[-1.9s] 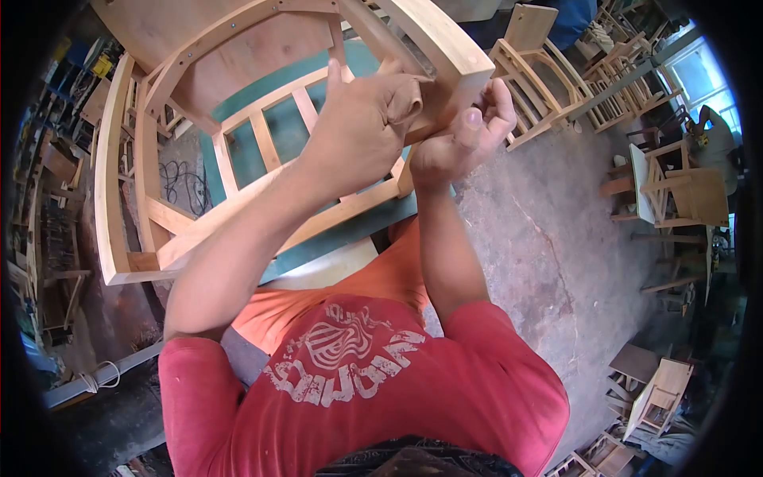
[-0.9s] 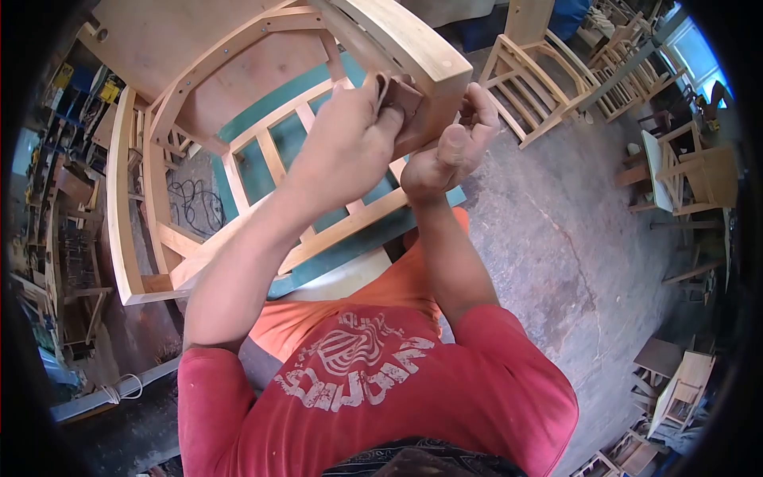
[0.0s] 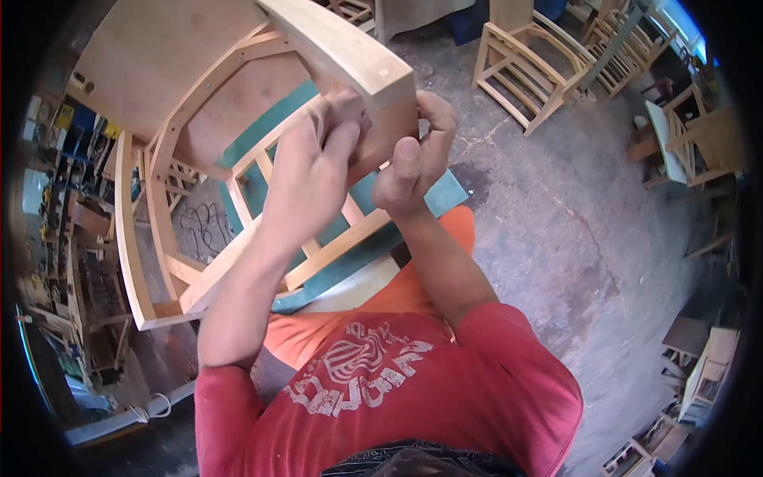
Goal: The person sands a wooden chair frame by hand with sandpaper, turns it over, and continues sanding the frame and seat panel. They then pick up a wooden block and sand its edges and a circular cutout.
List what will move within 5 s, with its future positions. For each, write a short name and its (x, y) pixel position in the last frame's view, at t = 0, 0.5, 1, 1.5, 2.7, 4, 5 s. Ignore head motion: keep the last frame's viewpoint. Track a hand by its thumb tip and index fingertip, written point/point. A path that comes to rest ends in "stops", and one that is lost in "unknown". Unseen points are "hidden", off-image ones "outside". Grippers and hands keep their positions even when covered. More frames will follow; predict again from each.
wooden chair frame with panel: (248, 149) (235, 177) (226, 190) (229, 195) (256, 199) (172, 255) (179, 178)
piece of sandpaper: (337, 113) (353, 110) (355, 142) (327, 154) (454, 192) (434, 216) (370, 150)
left hand: (349, 130)/(356, 116) (354, 127)/(363, 111) (344, 150)/(320, 85) (341, 185)/(304, 133) (286, 265)/(279, 227) (101, 362)/(83, 290) (137, 172)/(145, 145)
right hand: (404, 144)/(414, 95) (404, 147)/(408, 102) (398, 138)/(410, 96) (400, 133)/(415, 94) (468, 204)/(462, 175) (434, 206)/(444, 178) (361, 145)/(362, 133)

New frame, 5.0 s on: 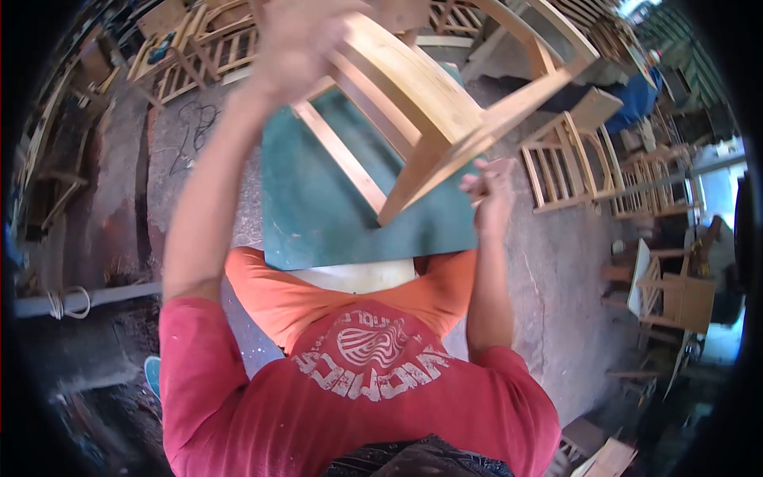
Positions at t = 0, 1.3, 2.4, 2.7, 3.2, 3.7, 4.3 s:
wooden chair frame with panel: (399, 83) (394, 101) (432, 126) (409, 140) (372, 119) (369, 108) (401, 128)
piece of sandpaper: (491, 176) (492, 132) (547, 140) (499, 139) (402, 77) (323, 96) (426, 168)
left hand: (347, 23)/(359, 5) outside (417, 83)/(407, 38) (329, 176)/(349, 141) (291, 156)/(253, 119) (297, 160)/(267, 119) (324, 95)/(342, 64)
right hand: (490, 169)/(489, 158) (483, 147)/(478, 133) (523, 128)/(563, 126) (482, 130)/(514, 120) (408, 117)/(404, 82) (342, 135)/(317, 106) (408, 184)/(429, 144)

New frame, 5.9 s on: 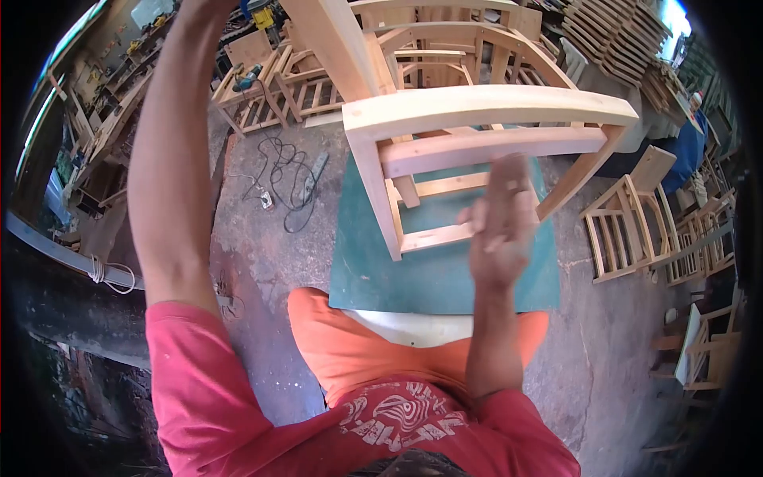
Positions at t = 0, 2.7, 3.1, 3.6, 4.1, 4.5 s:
wooden chair frame with panel: (453, 119) (461, 288) (509, 247) (475, 249) (464, 195) (453, 179)
piece of sandpaper: (507, 191) hidden (704, 347) (636, 352) (564, 292) (532, 274)
left hand: outside (64, 279)/(87, 228) (116, 363)/(133, 357) (233, 392)/(271, 387) (345, 344)/(362, 322) (359, 303)/(371, 304)
right hand: (556, 189)/(532, 144) (649, 330)/(654, 300) (678, 358)/(696, 323) (634, 351)/(647, 323) (553, 297)/(555, 281) (519, 284)/(517, 274)

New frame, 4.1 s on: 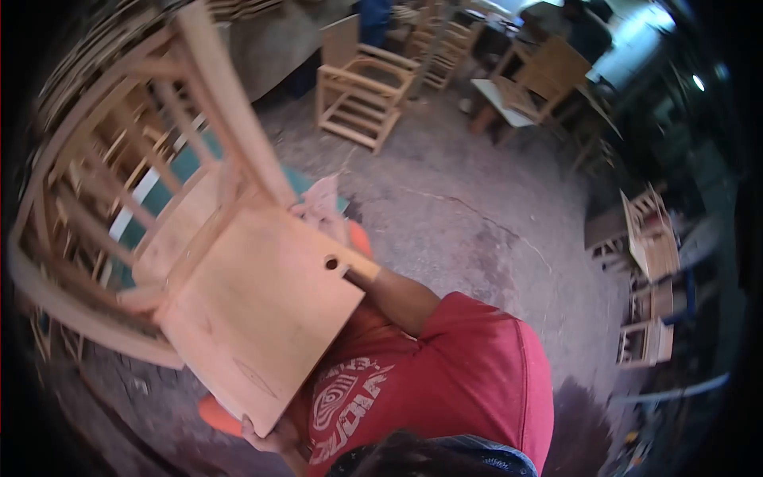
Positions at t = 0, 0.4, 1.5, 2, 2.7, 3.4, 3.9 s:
wooden chair frame with panel: (185, 233) (182, 227) (185, 246) (207, 282) (218, 285) stops
piece of sandpaper: (320, 197) (294, 213) (333, 263) (332, 254) (341, 253) (339, 270) (337, 272)
left hand: (245, 410)/(235, 385) (233, 375)/(244, 364) (233, 349)/(234, 366) (243, 353)/(244, 348) unknown
right hand: (316, 210)/(305, 199) (293, 230)/(286, 226) (332, 271)/(326, 274) (329, 261)/(320, 264) (340, 265)/(333, 266) (341, 272)/(337, 278) (340, 270)/(338, 278)

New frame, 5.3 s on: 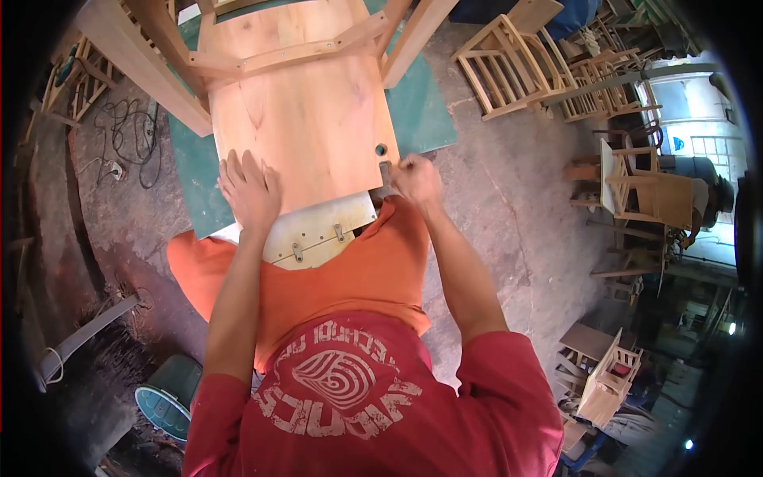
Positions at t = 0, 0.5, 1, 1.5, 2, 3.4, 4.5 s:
piece of sandpaper: (398, 173) (396, 179) (396, 166) (393, 165) (404, 171) (382, 127) (379, 125)
right hand: (392, 168)/(402, 175) (392, 171)/(399, 177) (394, 170)/(403, 172) (390, 167)/(398, 172) (401, 167)/(410, 166) (375, 122)/(388, 127) (378, 120)/(387, 124)

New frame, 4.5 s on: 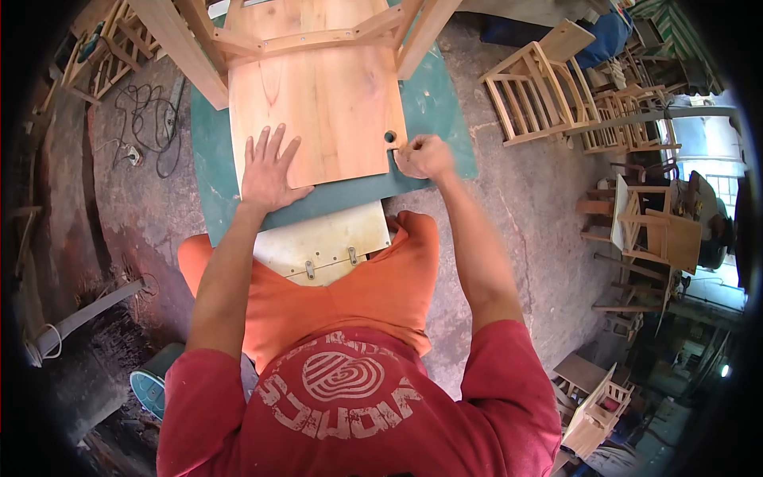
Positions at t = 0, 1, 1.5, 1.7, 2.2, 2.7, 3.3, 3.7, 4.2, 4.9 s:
right hand: (403, 150)/(411, 154) (382, 172)/(389, 158) (386, 172)/(389, 165) (386, 170)/(388, 161) (387, 173)/(387, 161) (385, 184)/(389, 160) (381, 186)/(391, 163) (381, 191)/(393, 167) (376, 180)/(389, 158) (360, 163)/(392, 159)

